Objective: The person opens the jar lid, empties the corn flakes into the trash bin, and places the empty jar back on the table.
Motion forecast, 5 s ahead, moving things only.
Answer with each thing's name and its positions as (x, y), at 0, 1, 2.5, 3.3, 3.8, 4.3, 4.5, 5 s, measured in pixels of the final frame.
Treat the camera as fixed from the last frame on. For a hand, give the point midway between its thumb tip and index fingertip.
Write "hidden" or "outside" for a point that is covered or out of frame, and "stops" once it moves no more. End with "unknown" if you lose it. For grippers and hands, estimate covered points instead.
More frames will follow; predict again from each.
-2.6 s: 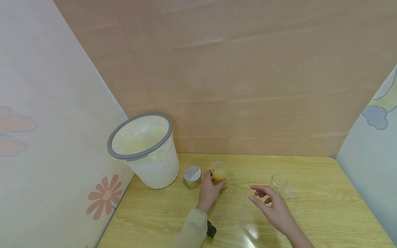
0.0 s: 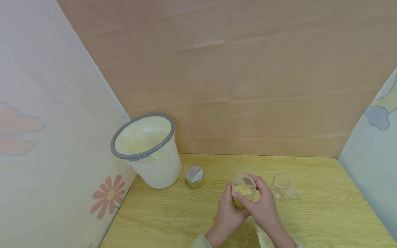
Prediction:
tall clear plastic jar: (242, 195) (243, 197) (246, 206) (243, 204) (247, 205) (248, 205) (246, 203) (245, 203)
translucent plastic jar lid: (244, 185) (245, 189) (248, 194) (244, 193) (249, 194) (250, 194) (247, 192) (247, 192)
left hand: (252, 197) (256, 199) (261, 218) (258, 213) (261, 214) (261, 213) stops
right hand: (242, 187) (241, 191) (250, 197) (261, 196) (247, 197) (246, 196) (250, 195) (257, 196)

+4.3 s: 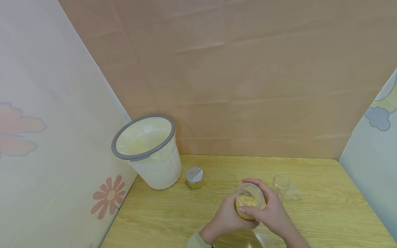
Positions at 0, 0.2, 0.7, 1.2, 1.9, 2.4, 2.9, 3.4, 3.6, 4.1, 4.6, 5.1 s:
tall clear plastic jar: (248, 205) (246, 204) (245, 204) (247, 206) (245, 204) (242, 202) (246, 204) (246, 204) (245, 204) (243, 203) (239, 200) (232, 193)
translucent plastic jar lid: (251, 194) (248, 193) (247, 193) (249, 195) (247, 193) (243, 190) (247, 193) (247, 193) (247, 192) (253, 191) (260, 189) (263, 189)
left hand: (261, 213) (259, 213) (259, 212) (261, 214) (259, 212) (256, 209) (260, 212) (261, 210) (260, 211) (258, 213) (252, 211) (241, 202)
right hand: (246, 196) (250, 196) (257, 196) (245, 198) (251, 195) (257, 194) (246, 196) (247, 191) (249, 195) (255, 193) (261, 191) (264, 190)

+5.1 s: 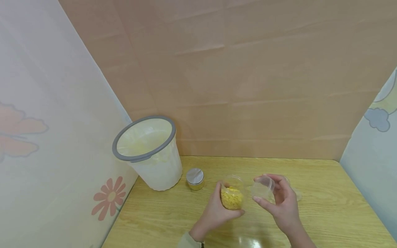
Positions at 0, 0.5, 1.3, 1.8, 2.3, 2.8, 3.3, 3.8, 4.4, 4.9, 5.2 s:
tall clear plastic jar: (233, 194) (219, 185) (187, 174) (159, 163) (139, 155) (133, 153) (130, 150) stops
left hand: (242, 202) (227, 193) (195, 180) (163, 165) (141, 156) (133, 157) (128, 153) stops

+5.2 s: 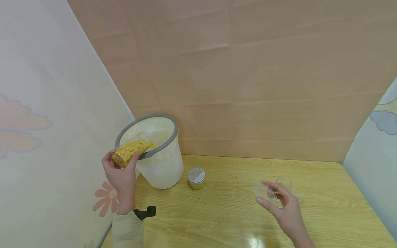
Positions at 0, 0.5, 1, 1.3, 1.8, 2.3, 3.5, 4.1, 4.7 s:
tall clear plastic jar: (131, 149) (131, 149) (131, 149) (131, 148) (131, 148) (130, 148) (129, 146) (129, 144) (129, 142)
left hand: (127, 152) (126, 152) (125, 150) (125, 150) (125, 148) (123, 148) (121, 145) (122, 145) (120, 140)

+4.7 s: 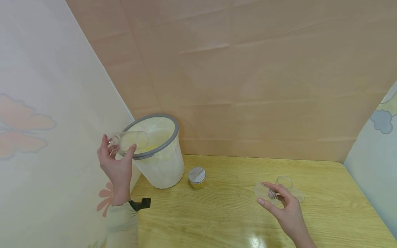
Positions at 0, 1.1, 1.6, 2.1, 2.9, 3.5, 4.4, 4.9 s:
tall clear plastic jar: (129, 142) (133, 139) (132, 141) (133, 141) (126, 131) (137, 142) (198, 166) (218, 180)
translucent plastic jar lid: (266, 192) (266, 194) (266, 193) (268, 193) (269, 193) (269, 193) (266, 193) (258, 196)
left hand: (119, 140) (129, 136) (130, 140) (132, 141) (129, 139) (147, 141) (207, 168) (227, 185)
right hand: (266, 194) (266, 195) (267, 194) (269, 194) (270, 193) (269, 194) (265, 193) (257, 197)

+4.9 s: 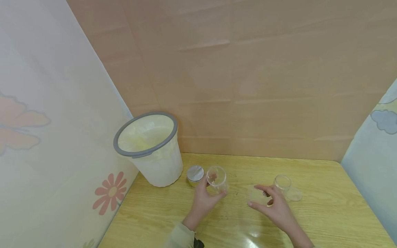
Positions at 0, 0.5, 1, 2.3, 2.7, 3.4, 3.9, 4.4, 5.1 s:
tall clear plastic jar: (217, 180) (226, 187) (230, 187) (238, 184) stops
left hand: (226, 185) (234, 194) (237, 192) (240, 190) (239, 190) (231, 185) (217, 176) (201, 173) (199, 179)

